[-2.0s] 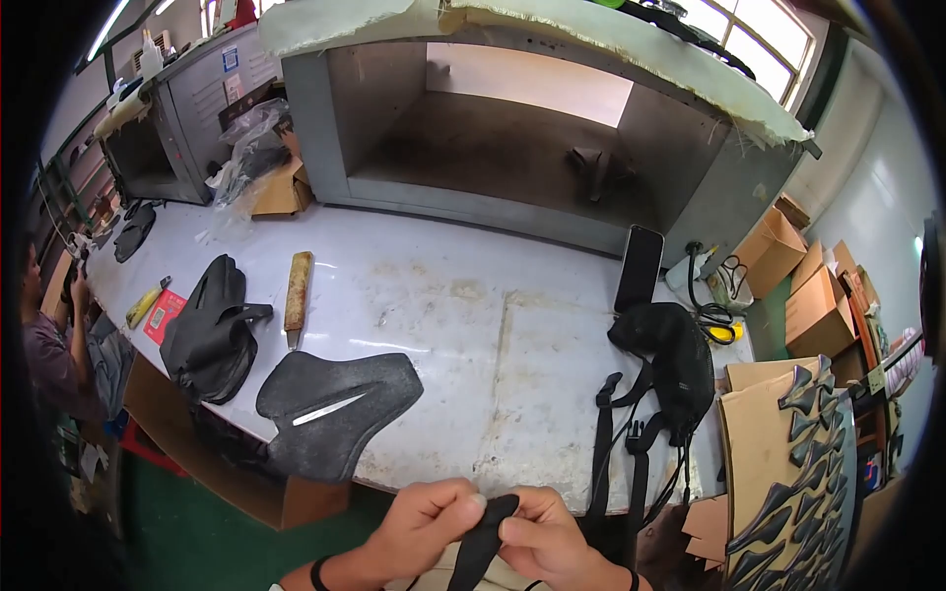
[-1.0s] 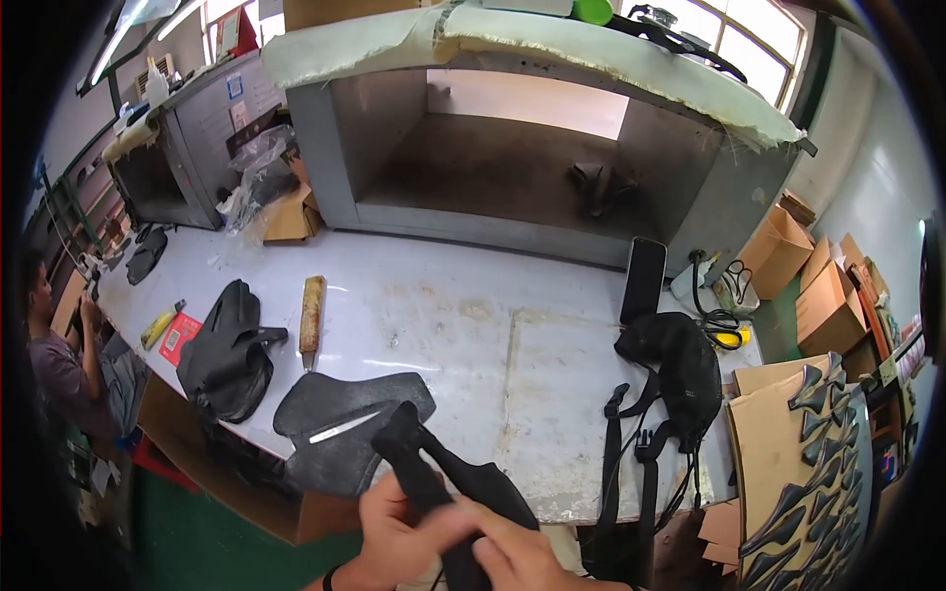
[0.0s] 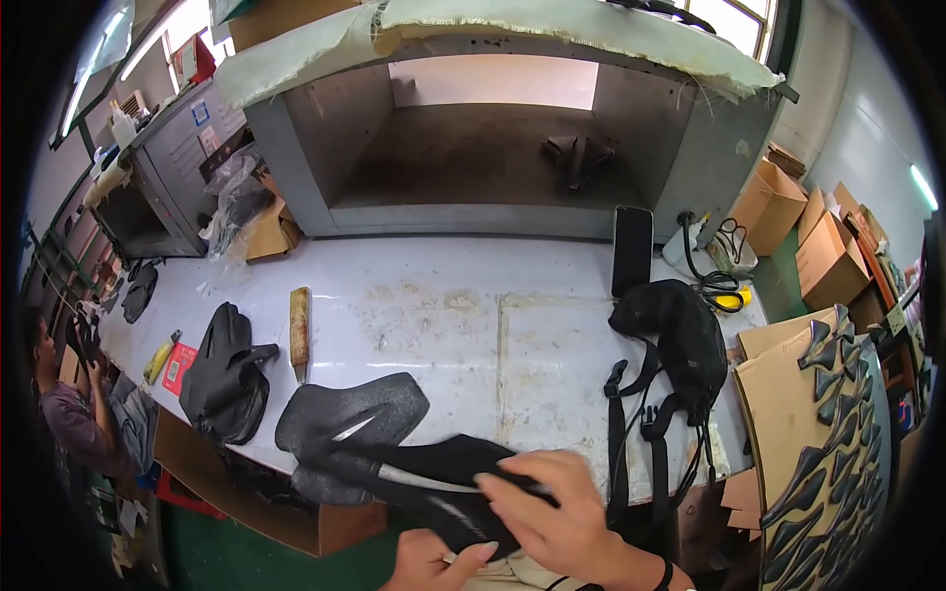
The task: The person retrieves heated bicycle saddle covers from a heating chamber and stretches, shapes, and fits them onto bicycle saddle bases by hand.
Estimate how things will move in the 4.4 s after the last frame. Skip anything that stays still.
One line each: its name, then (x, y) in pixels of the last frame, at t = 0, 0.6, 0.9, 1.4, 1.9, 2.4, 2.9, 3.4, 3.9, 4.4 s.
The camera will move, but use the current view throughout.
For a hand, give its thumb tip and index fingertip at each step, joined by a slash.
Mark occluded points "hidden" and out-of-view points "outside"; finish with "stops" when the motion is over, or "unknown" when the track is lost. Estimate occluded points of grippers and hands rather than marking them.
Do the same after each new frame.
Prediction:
black covered bicycle saddle: (436, 485) (434, 537) (446, 556) (450, 545) (460, 534) (469, 520) (482, 518) (464, 534) (535, 505) (518, 519)
left hand: (493, 547)/(487, 552) (453, 558)/(448, 537) (471, 568)/(466, 554) (503, 535)/(495, 527) (478, 507)/(483, 501) (462, 492)/(468, 493) (370, 480)/(408, 481) (454, 520)/(449, 519) (487, 513)/(459, 502) (487, 501)/(484, 513)
right hand: (506, 501)/(490, 466) (490, 544)/(490, 522) (511, 531)/(524, 549) (521, 504)/(514, 524) (513, 527)/(516, 520) (539, 498)/(502, 514) (537, 516)/(543, 520) (470, 550)/(489, 490) (504, 538)/(528, 484) (503, 538)/(507, 496)

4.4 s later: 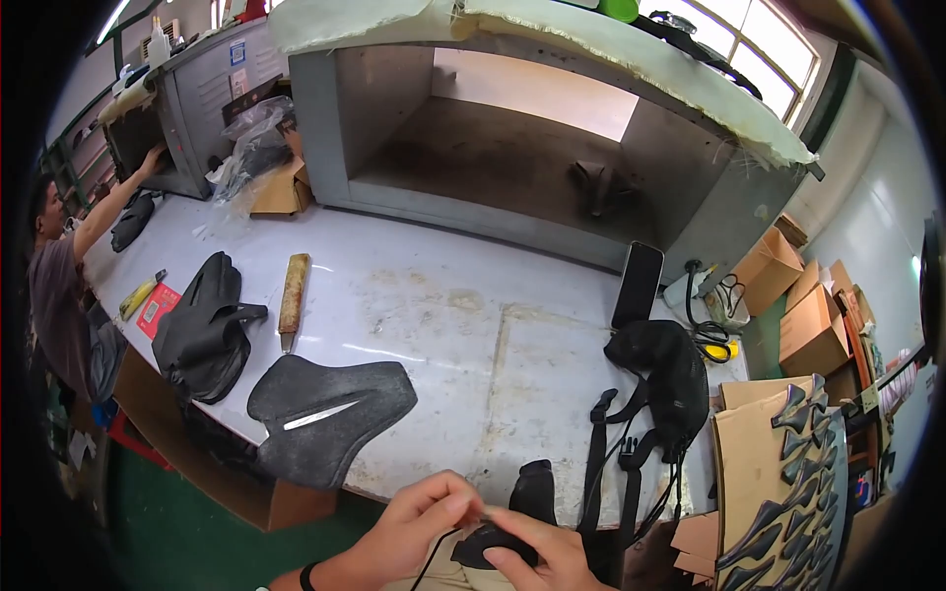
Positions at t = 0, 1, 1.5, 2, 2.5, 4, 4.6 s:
black covered bicycle saddle: (510, 529) (490, 546) (483, 527) (487, 524) (495, 508) hidden hidden
left hand: (479, 507)/(475, 519) (483, 516)/(469, 539) (460, 502)/(461, 511) (442, 487)/(462, 513) (494, 519)/(484, 528) (367, 473)/(388, 484) (501, 544)/(500, 541)
right hand: (493, 546)/(506, 505) (505, 534)/(521, 466) (501, 508)/(513, 444) (513, 500)/(533, 446) (523, 483)/(524, 451) (376, 548)/(375, 531) (736, 556)/(726, 559)

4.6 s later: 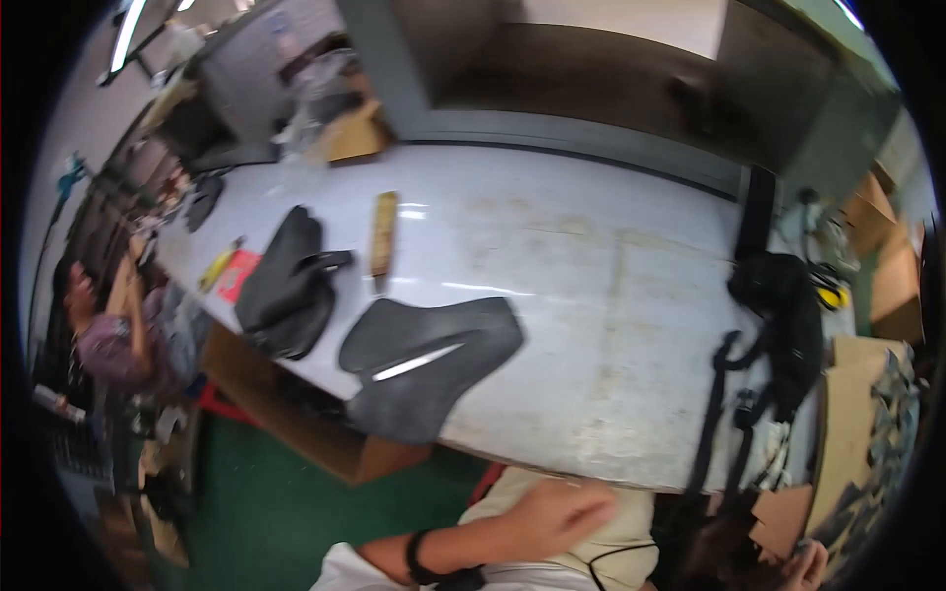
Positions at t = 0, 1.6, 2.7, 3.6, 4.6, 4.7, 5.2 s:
black split saddle base: hidden (799, 430) (626, 414) (605, 414) (646, 423) (645, 421) (639, 420)
black saddle cover with logo: (423, 361) (423, 361) (423, 348) (395, 503) (604, 423) (602, 422) (585, 428)
left hand: (609, 513)/(608, 508) (598, 489)/(593, 499) (484, 365)/(482, 362) (360, 501)/(360, 497) (596, 436)/(604, 368) (597, 437)/(604, 363) (581, 439)/(580, 360)
right hand: (817, 545)/(807, 546) (856, 507)/(858, 504) (503, 464)/(508, 417) (444, 476)/(467, 409) (711, 429)/(714, 442) (709, 430)/(712, 442) (696, 424)/(710, 437)

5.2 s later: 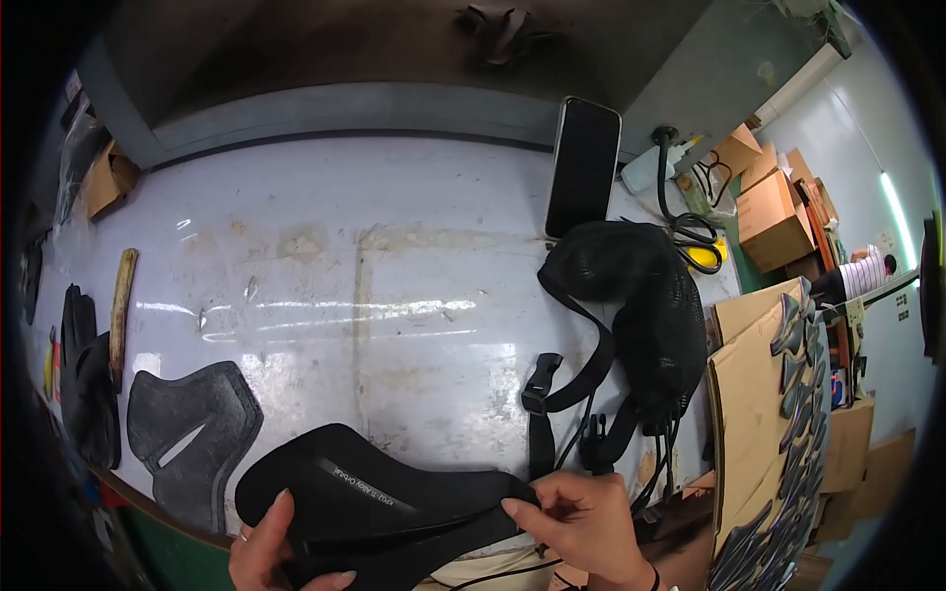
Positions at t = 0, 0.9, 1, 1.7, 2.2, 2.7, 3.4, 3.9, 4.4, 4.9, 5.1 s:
black split saddle base: (406, 535) (343, 539) (292, 548) outside outside outside outside outside outside outside outside
black saddle cover with logo: (370, 514) (308, 555) (264, 571) hidden hidden outside hidden outside hidden outside outside
left hand: (339, 564)/(284, 490) (269, 574)/(206, 517) (193, 551)/(200, 510) unknown
right hand: (511, 502)/(537, 514) (486, 549)/(503, 525) (478, 588)/(487, 567) outside outside outside outside outside outside outside outside

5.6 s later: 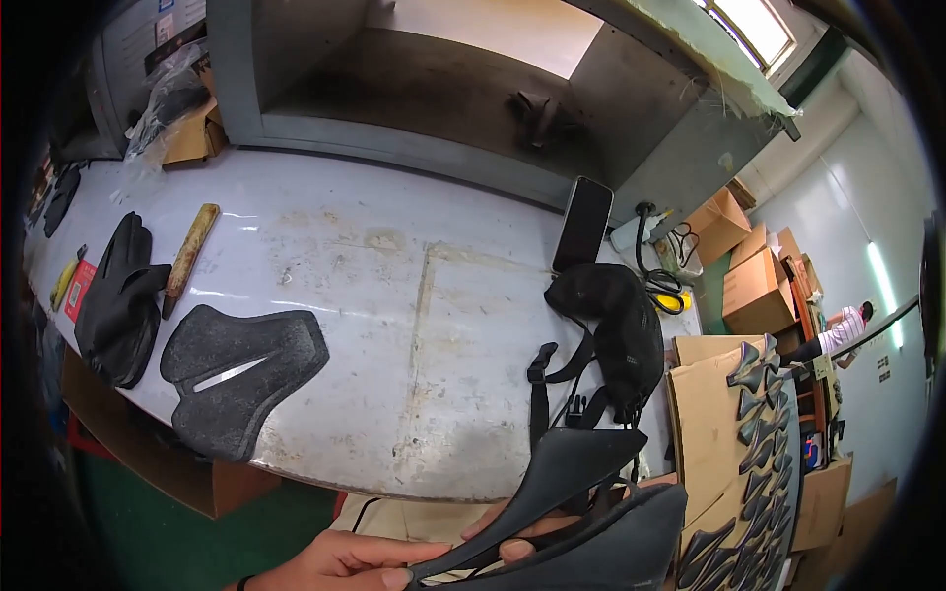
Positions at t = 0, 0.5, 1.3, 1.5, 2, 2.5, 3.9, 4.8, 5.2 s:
black split saddle base: (576, 514) (572, 510) (478, 506) (470, 505) (481, 501) (468, 540) (453, 580) (457, 551) (428, 495)
black saddle cover with logo: (576, 532) (571, 529) (491, 529) (493, 492) (507, 501) (490, 567) hidden (469, 574) (411, 487)
left hand: (411, 574)/(444, 550) (422, 581)/(454, 556) (428, 513)/(392, 421) (427, 507)/(401, 425) (436, 521)/(398, 442) (417, 552)/(427, 482) outside/(461, 548) (439, 567)/(433, 506) (398, 520)/(292, 401)
right hand: (485, 540)/(462, 537) (486, 552)/(463, 541) (471, 529)/(456, 539) (455, 528)/(446, 535) (478, 530)/(479, 529) (472, 551)/(479, 537) outside/(473, 575) (466, 572)/(511, 474) (510, 528)/(490, 533)

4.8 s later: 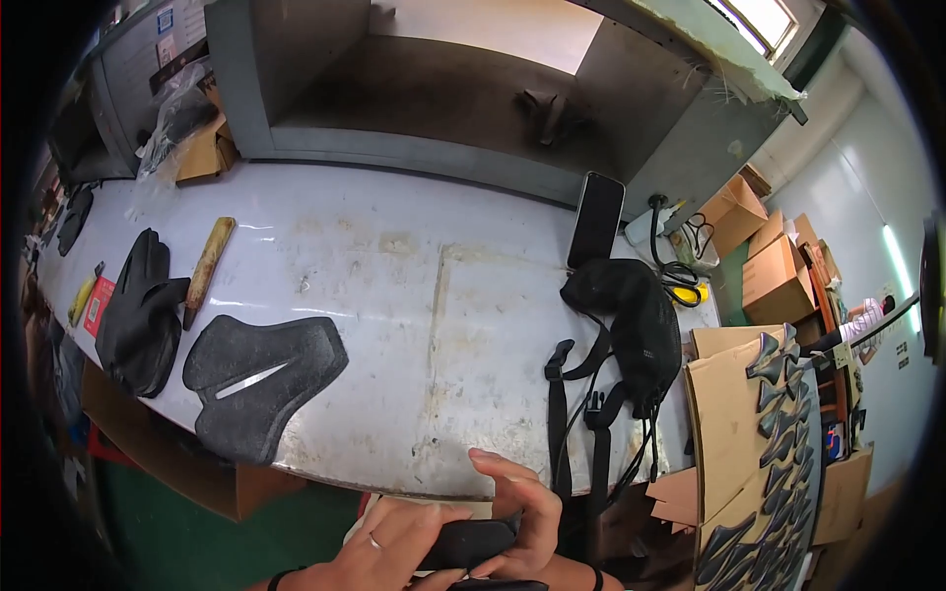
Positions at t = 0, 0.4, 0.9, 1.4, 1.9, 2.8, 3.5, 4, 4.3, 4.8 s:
black split saddle base: (470, 547) (441, 492) (491, 471) (452, 545) (453, 560) (480, 572) (478, 555) (488, 562) (495, 563) (497, 550)
black saddle cover with logo: (480, 569) (426, 484) (431, 484) (478, 515) (469, 539) (496, 556) (495, 529) (506, 536) (511, 537) (527, 518)
left hand: (453, 563)/(444, 502) (412, 516)/(309, 403) (307, 580)/(331, 528) (377, 568)/(390, 489) outside/(436, 516) (445, 588)/(468, 549) (437, 577)/(459, 521) (442, 585)/(466, 545) outside/(475, 553) (443, 587)/(461, 526)
right hand: (479, 567)/(524, 470) (523, 524)/(504, 530) (528, 490)/(495, 508) (466, 516)/(444, 501) (498, 534)/(470, 520) (467, 539)/(467, 527) (450, 563)/(450, 536) (461, 565)/(453, 538) (496, 552)/(459, 536) (472, 570)/(466, 545)

